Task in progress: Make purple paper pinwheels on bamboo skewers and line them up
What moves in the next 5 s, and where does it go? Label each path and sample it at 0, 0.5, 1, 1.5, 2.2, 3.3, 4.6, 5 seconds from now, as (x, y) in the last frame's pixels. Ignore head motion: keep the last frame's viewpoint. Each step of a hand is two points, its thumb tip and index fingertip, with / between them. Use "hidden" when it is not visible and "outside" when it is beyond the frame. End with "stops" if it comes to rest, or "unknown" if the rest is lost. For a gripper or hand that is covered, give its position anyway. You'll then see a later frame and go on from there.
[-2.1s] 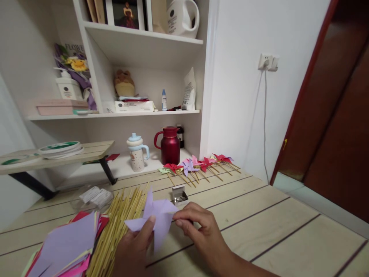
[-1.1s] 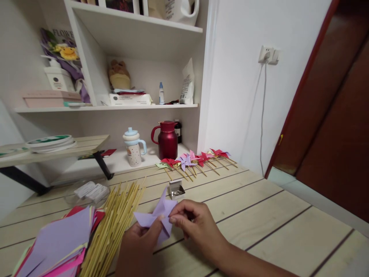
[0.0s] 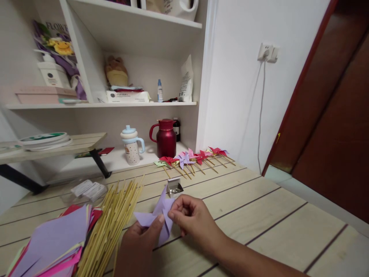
purple paper pinwheel: (161, 215) (160, 216) (161, 216) (162, 216) (159, 213) (164, 214) (169, 215) (169, 215)
left hand: (165, 215)/(164, 222) (170, 216)/(163, 237) (171, 214)/(161, 239) (174, 214)/(168, 233) (164, 211)/(163, 218) (168, 214)/(164, 215) (174, 216)/(172, 217) (171, 214)/(170, 218)
right hand: (167, 213)/(174, 216) (166, 212)/(174, 216) (171, 217)/(174, 221) (172, 218)/(175, 222) (178, 200)/(177, 196) (169, 216)/(173, 213) (177, 217)/(177, 215) (177, 218)/(179, 216)

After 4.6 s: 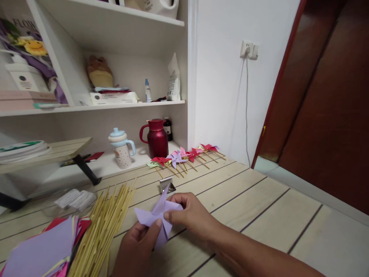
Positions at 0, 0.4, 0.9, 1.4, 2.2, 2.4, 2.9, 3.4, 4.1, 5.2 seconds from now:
purple paper pinwheel: (160, 217) (160, 218) (159, 218) (158, 218) (158, 217) (150, 216) (142, 211) (134, 207) (133, 207) hidden
left hand: (165, 218)/(164, 219) (162, 216)/(161, 220) (159, 215)/(157, 225) (158, 218)/(155, 227) (159, 218)/(159, 219) (154, 214)/(156, 221) unknown
right hand: (167, 219)/(167, 216) (168, 219)/(170, 217) (166, 219)/(172, 220) (166, 221)/(171, 221) (164, 222)/(169, 222) (163, 214)/(164, 209) (182, 178)/(178, 177) (171, 188)/(167, 189) (168, 189)/(165, 189) (169, 181)/(170, 182)

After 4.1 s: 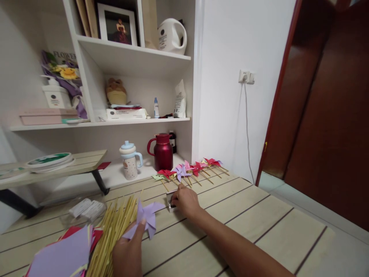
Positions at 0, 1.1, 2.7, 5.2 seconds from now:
right hand: (175, 202)/(172, 202) (176, 195)/(177, 195) (166, 236)/(167, 232) (172, 239)/(170, 232)

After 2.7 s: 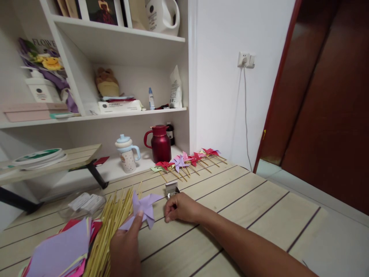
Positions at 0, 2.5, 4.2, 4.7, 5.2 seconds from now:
small metal thumbtack: hidden (169, 220) (167, 210) (156, 210) hidden
right hand: (165, 224)/(165, 220) (170, 226)/(168, 220) (166, 212)/(166, 211) (154, 215)/(158, 210) (151, 218)/(155, 213)

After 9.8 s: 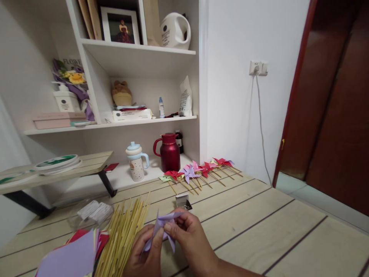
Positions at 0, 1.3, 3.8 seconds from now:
purple paper pinwheel: (162, 227) (161, 225) (171, 230)
right hand: (163, 228)/(170, 227) (163, 230)/(166, 221) (172, 222)/(170, 226)

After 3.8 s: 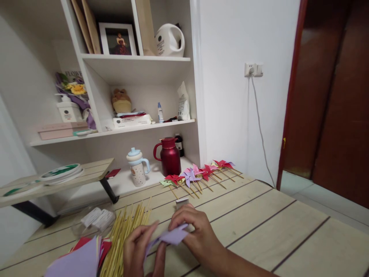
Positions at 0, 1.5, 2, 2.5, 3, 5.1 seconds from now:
purple paper pinwheel: (170, 236) (181, 208) (180, 208) (181, 210) (180, 211) (191, 194)
left hand: (159, 240)/(157, 226) (123, 241)/(125, 233) (126, 245)/(129, 244) (110, 245)/(114, 244) (112, 245)/(114, 245) outside
right hand: (171, 228)/(169, 232) (183, 208)/(180, 204) (184, 209)/(179, 203) (184, 211)/(179, 205) (185, 212)/(180, 205) (193, 194)/(189, 188)

